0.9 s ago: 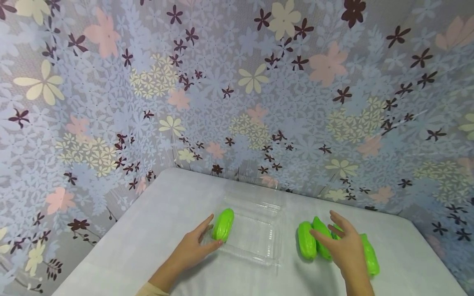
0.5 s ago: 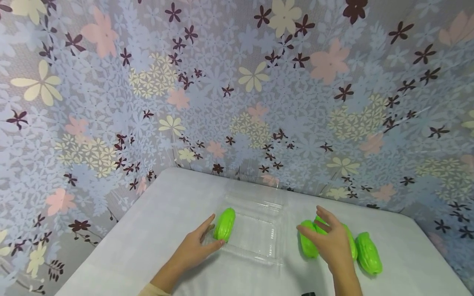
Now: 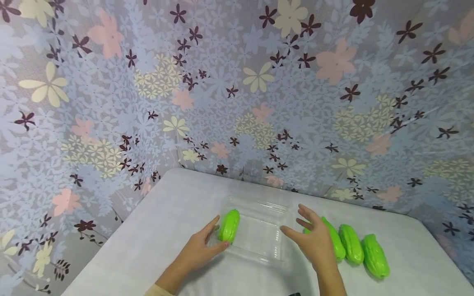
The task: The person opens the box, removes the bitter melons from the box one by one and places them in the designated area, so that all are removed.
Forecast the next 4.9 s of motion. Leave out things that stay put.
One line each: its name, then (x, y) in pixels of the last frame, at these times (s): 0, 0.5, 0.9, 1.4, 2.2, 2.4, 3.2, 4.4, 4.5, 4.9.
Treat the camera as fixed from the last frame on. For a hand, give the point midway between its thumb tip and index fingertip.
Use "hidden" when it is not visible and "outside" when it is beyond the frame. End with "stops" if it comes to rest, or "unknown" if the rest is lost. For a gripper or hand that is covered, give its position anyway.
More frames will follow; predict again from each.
green bitter melon: (230, 226) (230, 226) (230, 226) (230, 226) (230, 226) (230, 226) (231, 226) (246, 227) (248, 226) (267, 231)
right hand: (295, 213) (276, 214) (265, 215) (251, 216) (243, 217) (242, 218) (236, 222) (250, 223) (252, 223) (270, 228)

